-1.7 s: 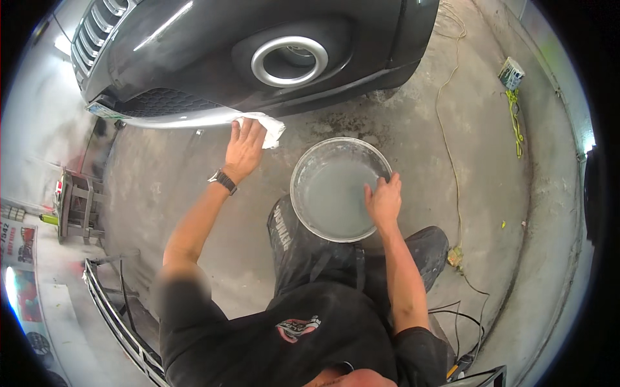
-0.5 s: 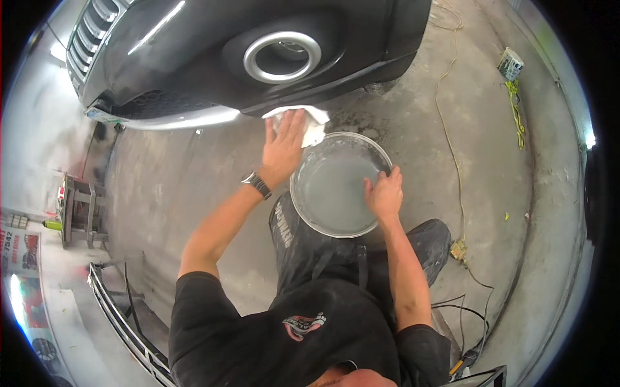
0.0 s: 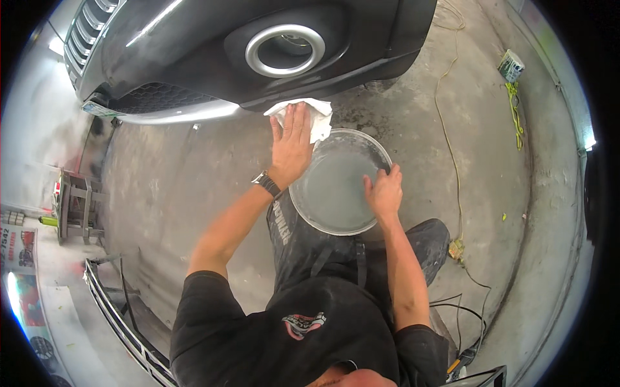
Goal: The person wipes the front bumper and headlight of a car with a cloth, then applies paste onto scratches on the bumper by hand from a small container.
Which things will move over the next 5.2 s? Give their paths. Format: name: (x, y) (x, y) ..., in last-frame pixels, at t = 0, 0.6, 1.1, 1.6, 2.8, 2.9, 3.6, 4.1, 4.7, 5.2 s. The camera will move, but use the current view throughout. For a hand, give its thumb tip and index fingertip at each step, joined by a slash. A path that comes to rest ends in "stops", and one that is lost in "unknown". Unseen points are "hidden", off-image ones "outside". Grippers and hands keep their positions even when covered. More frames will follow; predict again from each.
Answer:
white cloth: (305, 118) (318, 115) (299, 119) (268, 127) (328, 98) (333, 98) (373, 163) (434, 196) (461, 343) outside
left hand: (309, 144)/(304, 110) (317, 141)/(313, 108) (309, 142)/(302, 111) (281, 147)/(271, 116) (326, 127)/(329, 92) (329, 130)/(332, 97) (368, 173)/(374, 152) (308, 151)/(290, 146) (307, 146)/(305, 145) (305, 145)/(303, 144)
right hand: (368, 178)/(381, 176) (369, 178)/(382, 175) (367, 179)/(380, 175) (368, 177)/(382, 175) (372, 177)/(384, 174) (372, 177)/(383, 174) (370, 173)/(373, 150) (439, 200)/(442, 195) (476, 306)/(460, 303) outside

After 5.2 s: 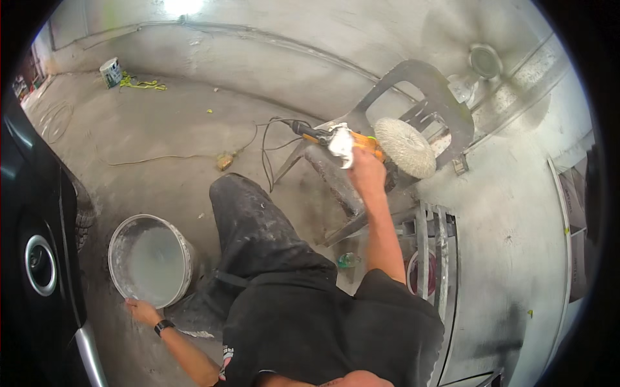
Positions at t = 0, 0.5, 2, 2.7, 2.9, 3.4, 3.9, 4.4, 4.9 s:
white cloth: (342, 144) (366, 177) stops
gray water bucket: (151, 261) (154, 260) (149, 257) (131, 235) (131, 235) (131, 235) (131, 235) (131, 235) hidden
left hand: (127, 298)/(129, 301) (133, 301)/(140, 300) (138, 306)/(146, 310) (140, 299)/(140, 311) (190, 359)/(191, 371) (294, 379)/(297, 365) outside outside outside
right hand: (346, 170)/(351, 154) (212, 178)/(204, 155) (142, 214)/(155, 213) (167, 190)/(180, 196) (213, 199)/(225, 201) (193, 180)/(212, 184) (219, 244)/(227, 232) outside/(184, 380) outside

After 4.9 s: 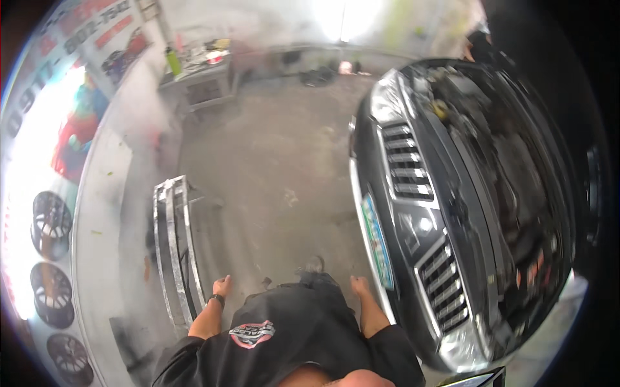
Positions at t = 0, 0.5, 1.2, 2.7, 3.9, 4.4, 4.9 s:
black-framed eyeglasses: hidden hidden hidden (239, 11) hidden (231, 26) (236, 43)
left hand: (230, 277)/(228, 282) (243, 269)/(238, 278) (224, 138)/(225, 147) (210, 69)/(195, 72) (224, 70)/(211, 66) stops
right hand: (348, 273)/(353, 280) (315, 185)/(318, 192) (305, 193)/(308, 202) outside/(250, 0) (228, 5)/(232, 6) (228, 7)/(228, 11) (263, 37)/(267, 42)

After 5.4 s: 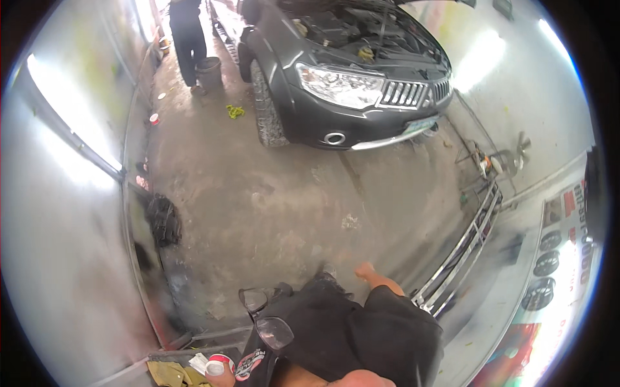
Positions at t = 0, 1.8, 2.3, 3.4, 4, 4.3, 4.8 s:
black-framed eyeglasses: (265, 317) (490, 210) (494, 123) stops
red and white paste tub: (219, 367) (440, 161) (471, 158) (489, 130) (493, 116) (488, 112) (482, 107)
left hand: (219, 357)/(198, 367) (415, 185)/(406, 164) (449, 177)/(439, 160) (487, 143)/(480, 128) (482, 123)/(477, 127) (479, 118)/(475, 122) (472, 115)/(469, 117)
right hand: (355, 270)/(354, 268) (501, 191)/(495, 187) (489, 179)/(478, 183) (483, 141)/(479, 141) (484, 123)/(479, 123) (482, 118)/(476, 117) (478, 113)/(471, 112)

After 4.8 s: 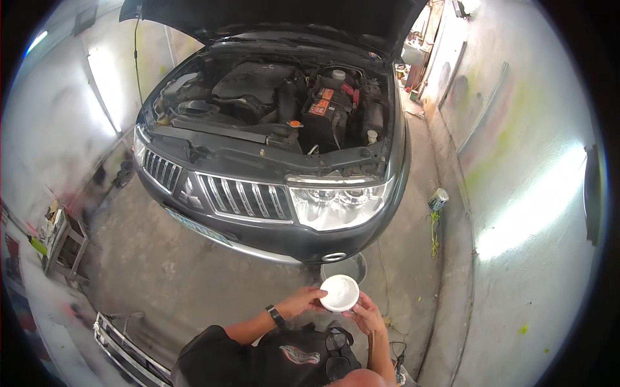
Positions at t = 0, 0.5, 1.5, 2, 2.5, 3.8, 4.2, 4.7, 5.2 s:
red and white paste tub: (339, 293) (346, 278) (355, 287) (331, 293) (302, 311) (279, 302) (329, 288) (327, 292) (311, 300)
left hand: (325, 292)/(330, 293) (336, 281)/(335, 281) (346, 290)/(340, 289) (321, 298)/(317, 298) (295, 317)/(293, 316) (270, 308)/(270, 308) (321, 293)/(314, 290) (319, 296)/(314, 295) (304, 306)/(303, 306)
right hand: (355, 303)/(352, 289) (369, 302)/(373, 281) (359, 311)/(362, 287) (370, 287)/(366, 273) (334, 258)/(344, 238) (335, 266)/(343, 248) (336, 314)/(336, 289) (367, 241)/(372, 225) (364, 238)/(367, 226)

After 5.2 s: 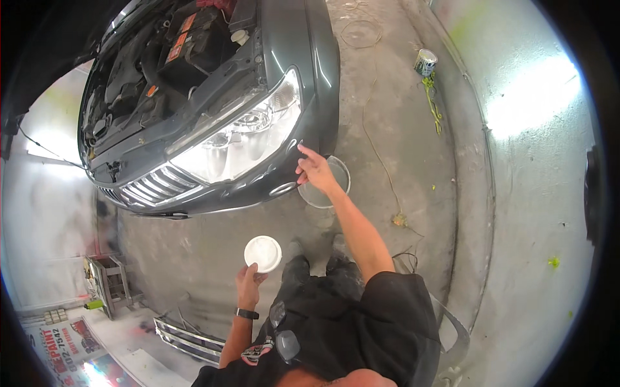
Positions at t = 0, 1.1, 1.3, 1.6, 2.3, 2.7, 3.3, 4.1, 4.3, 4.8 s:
red and white paste tub: (263, 253) (296, 243) (301, 240) (300, 231) (298, 220) (302, 219) (296, 213) stops
left hand: (253, 265)/(258, 262) (286, 249)/(284, 247) (292, 246)/(291, 244) (292, 237)/(293, 236) (293, 225)/(295, 225) (296, 224)/(298, 224) (290, 219)/(293, 217) stops
right hand: (300, 160)/(303, 141) (297, 267)/(299, 243) (301, 256)/(302, 237) (313, 197)/(314, 177) (293, 181)/(294, 156) (307, 160)/(313, 135) (280, 182)/(284, 163) (293, 226)/(293, 211) (295, 230)/(297, 216) (272, 212)/(267, 193)

